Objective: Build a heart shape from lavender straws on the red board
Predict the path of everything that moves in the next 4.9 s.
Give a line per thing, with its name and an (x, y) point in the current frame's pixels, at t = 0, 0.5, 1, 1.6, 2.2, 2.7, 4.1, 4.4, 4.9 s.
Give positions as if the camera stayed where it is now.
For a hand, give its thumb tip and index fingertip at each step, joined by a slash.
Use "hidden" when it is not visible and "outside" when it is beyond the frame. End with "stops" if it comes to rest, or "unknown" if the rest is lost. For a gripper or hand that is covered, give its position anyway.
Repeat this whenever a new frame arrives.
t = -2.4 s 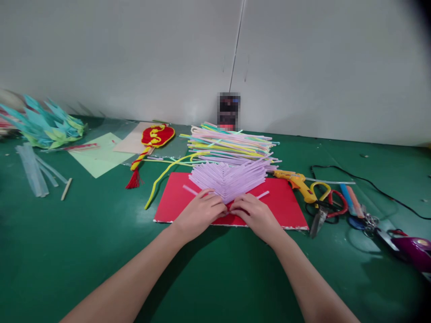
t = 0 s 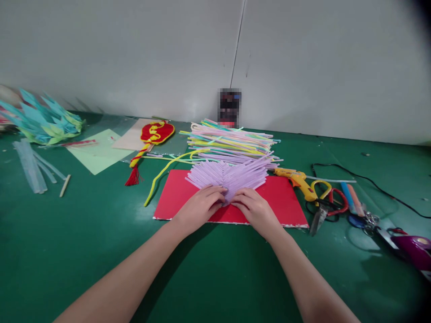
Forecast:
right hand: (235, 201)/(229, 203) (235, 201)/(230, 201) (250, 191)/(248, 190) (260, 186)/(257, 187) (255, 188)/(250, 187) (260, 199)/(251, 194) stops

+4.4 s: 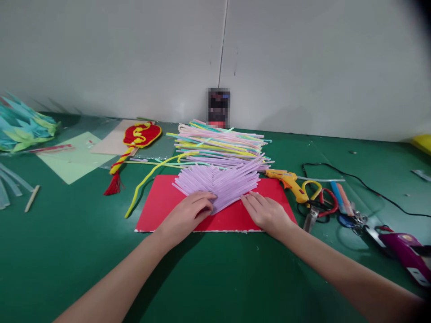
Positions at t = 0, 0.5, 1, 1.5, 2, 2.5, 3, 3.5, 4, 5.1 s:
left hand: (211, 211)/(212, 214) (211, 211)/(212, 214) (211, 210)/(213, 214) (210, 211)/(212, 212) (213, 211)/(216, 207) (190, 195)/(189, 188) (200, 209)/(182, 189) (198, 207)/(183, 187) (207, 219)/(192, 195) (205, 217)/(198, 197)
right hand: (251, 203)/(242, 197) (252, 203)/(242, 197) (253, 203)/(242, 198) (255, 200)/(245, 194) (255, 194)/(250, 187) (223, 207)/(219, 201) (213, 227)/(208, 201) unknown

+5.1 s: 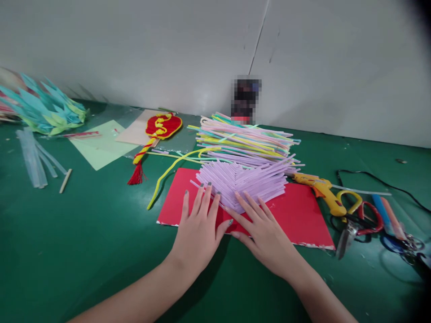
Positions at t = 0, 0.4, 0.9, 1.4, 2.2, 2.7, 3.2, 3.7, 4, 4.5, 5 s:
left hand: (227, 218)/(220, 195) (227, 218)/(222, 199) (225, 215)/(223, 195) (224, 214)/(219, 190) (223, 214)/(221, 199) (230, 221)/(213, 193) (218, 205)/(209, 183) (214, 201)/(204, 181) (211, 199)/(204, 181) (212, 197)/(206, 179) (212, 197)/(202, 179)

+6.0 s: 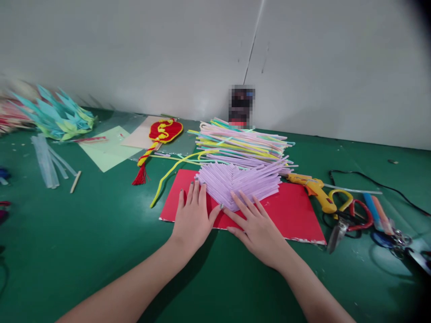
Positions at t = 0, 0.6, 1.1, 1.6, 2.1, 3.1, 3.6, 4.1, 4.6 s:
yellow hot glue gun: (314, 187) (314, 187) (314, 187) (314, 184) (370, 170) (294, 192) (292, 193) stops
left hand: (217, 204)/(204, 185) (216, 200)/(205, 183) (236, 193)/(237, 177) (252, 215)/(254, 198) (241, 206)/(250, 197) (223, 211)/(238, 208) (229, 210)/(237, 209) (237, 210)/(236, 210) (238, 213)/(236, 212)
right hand: (230, 228)/(222, 208) (230, 228)/(222, 207) (299, 192)/(289, 181) (319, 189)/(323, 195) (362, 187)/(359, 185) (288, 201)/(296, 211) (276, 205)/(293, 201) stops

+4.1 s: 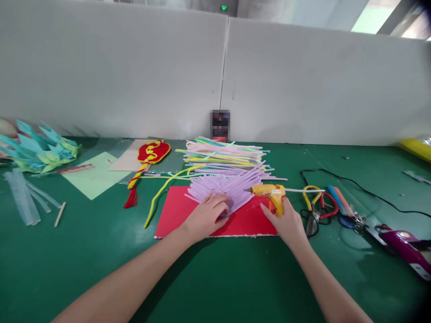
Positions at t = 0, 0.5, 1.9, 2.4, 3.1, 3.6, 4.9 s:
yellow hot glue gun: (272, 194) (271, 194) (271, 198) (267, 198) (259, 200) (259, 200) (266, 198)
left hand: (227, 217)/(227, 217) (229, 219)/(227, 219) (219, 216)/(232, 200) (219, 207)/(230, 199) stops
right hand: (261, 205)/(274, 202) (261, 205)/(273, 202) (264, 211)/(276, 204) (261, 213)/(273, 204) (257, 215)/(265, 204) (260, 215)/(264, 204) (267, 213)/(270, 203)

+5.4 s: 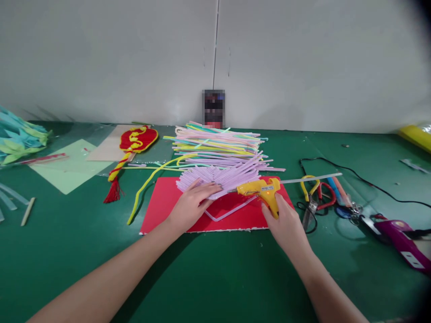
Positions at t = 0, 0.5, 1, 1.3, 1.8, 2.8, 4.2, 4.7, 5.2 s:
yellow hot glue gun: (263, 189) (265, 188) (268, 188) (269, 187) (273, 187) (278, 187) (282, 187) stops
right hand: (264, 204)/(268, 194) (266, 204)/(269, 194) (269, 203)/(273, 193) (270, 202)/(275, 193) (274, 203)/(277, 194) (278, 201)/(281, 193) (273, 200)/(283, 198) (280, 200)/(284, 195) (282, 200)/(285, 194)

